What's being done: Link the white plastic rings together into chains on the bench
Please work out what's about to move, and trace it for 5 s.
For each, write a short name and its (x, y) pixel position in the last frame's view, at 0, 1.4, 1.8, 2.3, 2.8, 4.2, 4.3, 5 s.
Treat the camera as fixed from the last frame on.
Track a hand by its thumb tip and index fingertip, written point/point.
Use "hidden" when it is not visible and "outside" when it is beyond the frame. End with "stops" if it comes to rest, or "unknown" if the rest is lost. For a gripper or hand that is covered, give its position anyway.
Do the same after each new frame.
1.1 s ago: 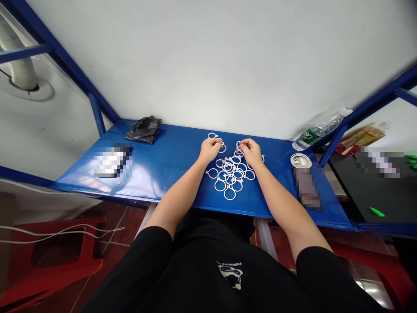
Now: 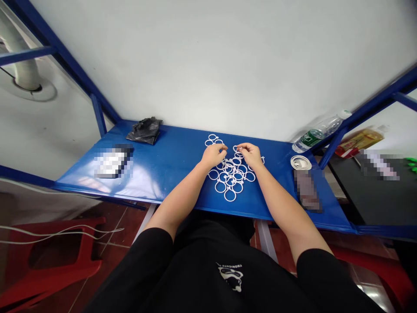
left hand: (223, 151)/(228, 149) (218, 149)/(219, 148) (219, 149)/(219, 148) (220, 149)/(220, 148) (220, 149)/(220, 148) (231, 149)/(234, 150) (233, 151)/(236, 151) (233, 151)/(232, 150)
right hand: (240, 149)/(236, 147) (242, 150)/(237, 147) (237, 148)/(236, 145) (241, 149)/(235, 147) (245, 150)/(241, 152) (236, 151)/(233, 153) (237, 150)/(232, 150) (239, 151)/(237, 156)

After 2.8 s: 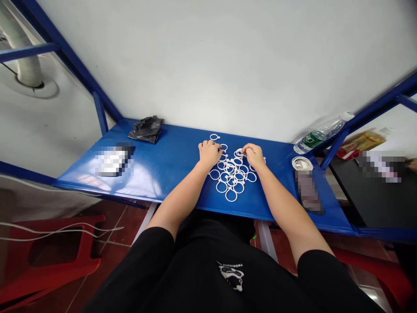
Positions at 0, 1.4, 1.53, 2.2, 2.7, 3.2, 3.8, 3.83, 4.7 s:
left hand: (222, 149)/(221, 148) (233, 150)/(235, 150) (234, 151)/(237, 152) (234, 151)/(234, 151) (232, 150)/(232, 153) (231, 150)/(232, 151) (234, 151)/(233, 155) (234, 151)/(233, 155) (219, 151)/(219, 149)
right hand: (247, 150)/(242, 153) (238, 152)/(235, 153) (239, 151)/(234, 151) (240, 151)/(238, 157) (240, 154)/(236, 156) (238, 152)/(234, 153) stops

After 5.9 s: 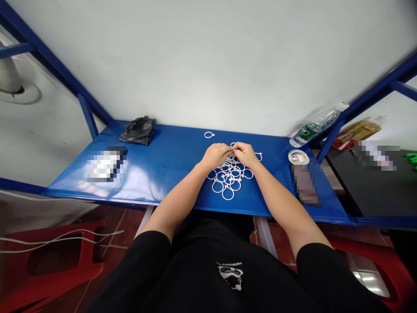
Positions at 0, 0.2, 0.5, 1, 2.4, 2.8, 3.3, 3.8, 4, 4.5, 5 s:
pile of white plastic rings: (229, 171) (229, 171) (229, 171) (229, 171) (229, 171) (229, 171) (229, 171) (230, 164) (230, 161) (235, 155) (238, 152)
white plastic ring: (208, 135) (208, 135) (208, 134) (213, 140) (230, 150) (230, 151) hidden hidden hidden hidden hidden
left hand: (231, 151)/(232, 152) (233, 152)/(234, 151) (216, 143)/(213, 135) (215, 143)/(215, 145) (230, 152)/(227, 156) (231, 152)/(230, 155) (226, 149)/(226, 148) (215, 142)/(216, 140) (220, 144)/(222, 140) (222, 143)/(225, 144) (216, 137)/(219, 142)
right hand: (235, 152)/(232, 153) (236, 150)/(233, 152) (237, 148)/(233, 150) (233, 146)/(231, 144) (233, 151)/(231, 151) (234, 152)/(231, 151) (238, 145)/(234, 138) (218, 193)/(208, 164) (215, 190)/(206, 165) (224, 184)/(215, 155) (218, 173)/(210, 164)

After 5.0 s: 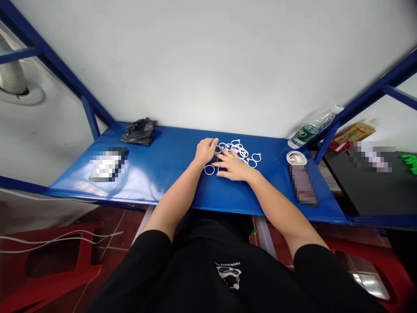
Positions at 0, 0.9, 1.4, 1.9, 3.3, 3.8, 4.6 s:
white plastic ring: hidden hidden hidden (223, 146) (226, 150) (229, 149) (199, 141)
left hand: (216, 138)/(218, 143) (223, 147)/(223, 146) (223, 149)/(223, 148) (223, 149)/(225, 151) (229, 147)/(228, 149) (229, 147)/(229, 146) (200, 138)/(203, 135)
right hand: (217, 173)/(210, 165) (223, 158)/(219, 157) (224, 155)/(221, 156) (228, 150)/(225, 146) (230, 147)/(228, 149) (231, 146)/(228, 146) (223, 154)/(222, 156)

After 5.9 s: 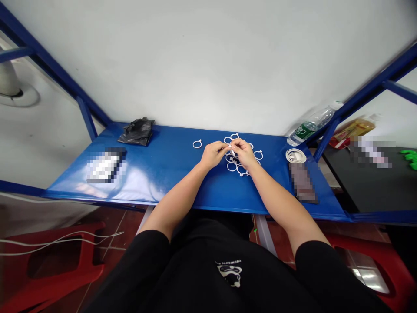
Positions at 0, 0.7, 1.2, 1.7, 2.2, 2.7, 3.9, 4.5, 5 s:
white plastic ring: (232, 151) (232, 152) (209, 148) (189, 145) stops
white plastic ring: (216, 147) (216, 147) (216, 147) (216, 147) (218, 146) (227, 149) (227, 150) (207, 146) (192, 144)
left hand: (230, 147)/(230, 149) (229, 147)/(228, 150) (199, 135)/(200, 139) (210, 144)/(212, 140) (220, 147)/(220, 141) (228, 147)/(228, 146) (228, 146)/(226, 148) (201, 138)/(200, 140) (221, 142)/(222, 141)
right hand: (231, 144)/(232, 147) (229, 143)/(229, 147) (227, 151)/(225, 150) (225, 153)/(224, 150) (227, 148)/(225, 147) (229, 144)/(229, 146) (227, 145)/(228, 148) (225, 156)/(223, 156) (225, 149)/(224, 150)

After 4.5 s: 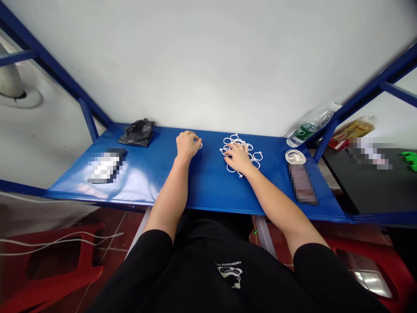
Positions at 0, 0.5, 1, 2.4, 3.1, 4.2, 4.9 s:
white plastic ring: (207, 147) (192, 144) stops
white plastic ring: (225, 150) (223, 145) (227, 151) hidden hidden (197, 143) (197, 143)
left hand: (201, 139)/(200, 141) (221, 143)/(222, 142) (227, 147)/(225, 148) (213, 141)/(212, 142) (219, 144)/(220, 143) (228, 148)/(227, 150) (227, 148)/(227, 151)
right hand: (225, 157)/(223, 157) (225, 149)/(223, 150) (227, 147)/(226, 148) (228, 152)/(225, 153) (231, 154)/(230, 155) (227, 148)/(227, 148) (228, 148)/(229, 150)

